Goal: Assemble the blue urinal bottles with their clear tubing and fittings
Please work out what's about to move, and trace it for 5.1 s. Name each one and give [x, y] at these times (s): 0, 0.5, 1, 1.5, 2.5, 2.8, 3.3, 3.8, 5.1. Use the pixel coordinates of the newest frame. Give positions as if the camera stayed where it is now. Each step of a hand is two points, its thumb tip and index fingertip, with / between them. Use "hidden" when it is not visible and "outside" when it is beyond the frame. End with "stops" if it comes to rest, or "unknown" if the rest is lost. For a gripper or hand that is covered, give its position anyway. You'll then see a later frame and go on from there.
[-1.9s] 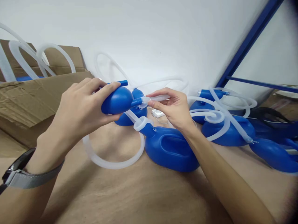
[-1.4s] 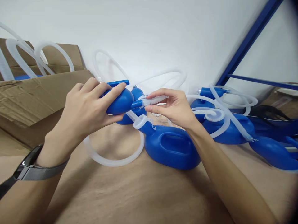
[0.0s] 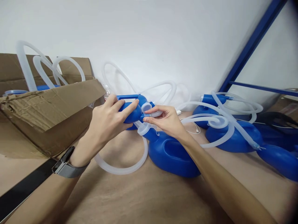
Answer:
blue urinal receiver cup with handle: [128, 110] [128, 104] [129, 102] [125, 98] [125, 95] [127, 96] [127, 98] [131, 102] [126, 95]
left hand: [134, 117]/[137, 102] [127, 102]/[121, 90] [134, 107]/[119, 91] [124, 100]/[113, 83] [124, 95]/[111, 81] [127, 98]/[113, 82] [127, 97]/[117, 88] [128, 94]/[126, 97] [128, 93]/[116, 87]
right hand: [139, 122]/[144, 114] [151, 114]/[154, 107] [151, 114]/[154, 105] [152, 109]/[156, 93] [153, 101]/[153, 99] [153, 102]/[156, 96] [154, 101]/[167, 83] [154, 101]/[172, 79] [152, 101]/[160, 83]

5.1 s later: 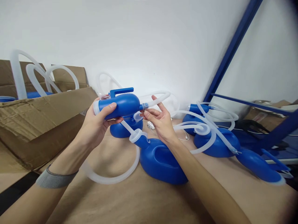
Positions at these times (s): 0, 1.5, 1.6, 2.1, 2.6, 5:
blue urinal receiver cup with handle: [119, 105] [135, 157] [136, 157] [145, 139] [143, 130] [91, 115]
blue urinal bottle: [162, 161] [159, 157] [160, 157] [158, 156] [156, 155] [96, 129]
clear corrugated tube with cap: [112, 180] [97, 191] [99, 192] [120, 132] [126, 139] [118, 129]
left hand: [120, 103]/[110, 97] [122, 148]/[151, 159] [126, 149]/[151, 161] [144, 147]/[153, 152] [132, 145]/[158, 143] [141, 223]/[152, 186]
right hand: [143, 110]/[151, 94] [152, 155]/[143, 144] [157, 156]/[145, 144] unknown

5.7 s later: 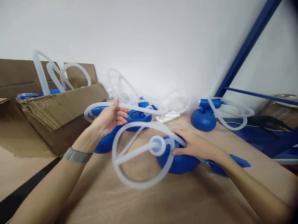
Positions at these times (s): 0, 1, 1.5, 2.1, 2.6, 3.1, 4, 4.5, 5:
blue urinal receiver cup with handle: [223, 166] [182, 147] [185, 134] [164, 119] [164, 123] [164, 121] [164, 123] [167, 124] [171, 117]
blue urinal bottle: [178, 157] [140, 150] [144, 143] [148, 148] stops
clear corrugated tube with cap: [135, 152] [101, 159] [99, 157] [119, 159] [126, 157] [120, 160] [116, 161] [116, 161] [120, 162]
small clear lid with strap: hidden hidden hidden [174, 105] [173, 109] [173, 109] [174, 109] [177, 108] [183, 104]
white plastic rim ring: hidden hidden [202, 136] [182, 115] [181, 118] [180, 116] [181, 118] [187, 119] [191, 111]
left hand: [115, 99]/[126, 109] [146, 143]/[145, 137] [140, 141]/[149, 132] [146, 132]/[140, 129] [147, 132]/[138, 133] [145, 128]/[142, 126] [144, 129]/[141, 132] [144, 130]/[136, 135] [141, 126]/[135, 129]
right hand: [169, 154]/[169, 139] [177, 156]/[172, 128] [183, 142]/[189, 123] [165, 128]/[166, 104] [164, 131]/[165, 106] [163, 122]/[165, 106] [165, 133]/[164, 107] [167, 135]/[167, 105] [172, 115]/[173, 102]

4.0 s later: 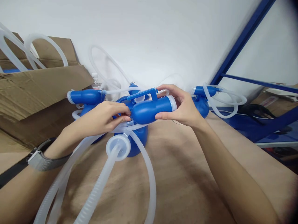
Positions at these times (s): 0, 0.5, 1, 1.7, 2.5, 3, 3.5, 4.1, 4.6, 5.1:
blue urinal receiver cup with handle: [152, 110] [155, 111] [161, 104] [159, 103] [154, 102] [168, 98] [146, 109] [142, 113] [140, 109] [139, 109]
clear corrugated tube with cap: [72, 161] [73, 160] [81, 160] [78, 174] [79, 130] [76, 132] [104, 179] stops
small clear lid with strap: [165, 93] [168, 91] [176, 87] [175, 84] [169, 85] [188, 78] [161, 94] [166, 99] [171, 104] hidden
white plastic rim ring: [172, 103] [178, 104] [184, 96] [182, 96] [175, 98] [194, 93] [165, 105] [159, 104] [154, 103] [151, 105]
left hand: [130, 117]/[127, 121] [130, 118]/[121, 125] [125, 114]/[120, 118] [141, 115]/[129, 119] [144, 115]/[121, 123] [134, 108]/[118, 122] [144, 117]/[138, 86] [147, 120]/[132, 113] [142, 115]/[128, 119] [142, 117]/[125, 118]
right hand: [153, 121]/[154, 91] [154, 123]/[156, 87] [162, 100]/[164, 86] [160, 100]/[162, 82] [154, 106]/[160, 82] [165, 100]/[175, 75] [146, 112]/[156, 94] [152, 100]/[149, 110] [178, 73]/[167, 84] [159, 103]/[156, 98]

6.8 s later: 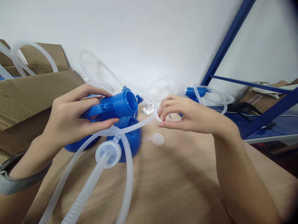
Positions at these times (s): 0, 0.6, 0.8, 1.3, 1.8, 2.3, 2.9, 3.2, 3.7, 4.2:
blue urinal receiver cup with handle: [113, 107] [125, 119] [123, 114] [166, 120] [173, 134] [168, 131] stops
clear corrugated tube with cap: [89, 185] [89, 185] [89, 185] [89, 185] hidden hidden [114, 191] [133, 187] [143, 187] [143, 183]
white plastic rim ring: [158, 113] [150, 128] [148, 132] stops
left hand: [117, 117]/[102, 118] [128, 133]/[112, 128] [127, 127]/[114, 120] [130, 134]/[136, 108] unknown

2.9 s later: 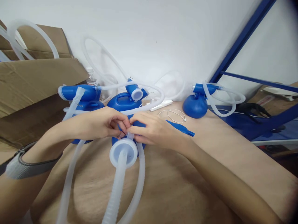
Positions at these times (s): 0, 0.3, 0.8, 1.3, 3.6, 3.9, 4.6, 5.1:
blue urinal bottle: [128, 134] [127, 134] [127, 135] [127, 134] [132, 125] [132, 124] [131, 121] [130, 121]
clear corrugated tube with cap: [118, 187] [137, 184] [148, 184] [148, 180] [169, 182] [155, 191] [114, 194] [114, 194]
left hand: [124, 136]/[129, 136] [129, 134]/[132, 138] [131, 134]/[135, 135] [132, 133]/[136, 133] [141, 152]/[146, 134] [144, 153]/[146, 134] [140, 149]/[149, 133] [140, 143]/[147, 134]
right hand: [133, 133]/[130, 135] [137, 129]/[132, 134] [137, 131]/[135, 131] [137, 128]/[134, 130] [178, 178]/[178, 159] [192, 124]/[190, 120] [136, 144]/[142, 151] [130, 149]/[139, 152]

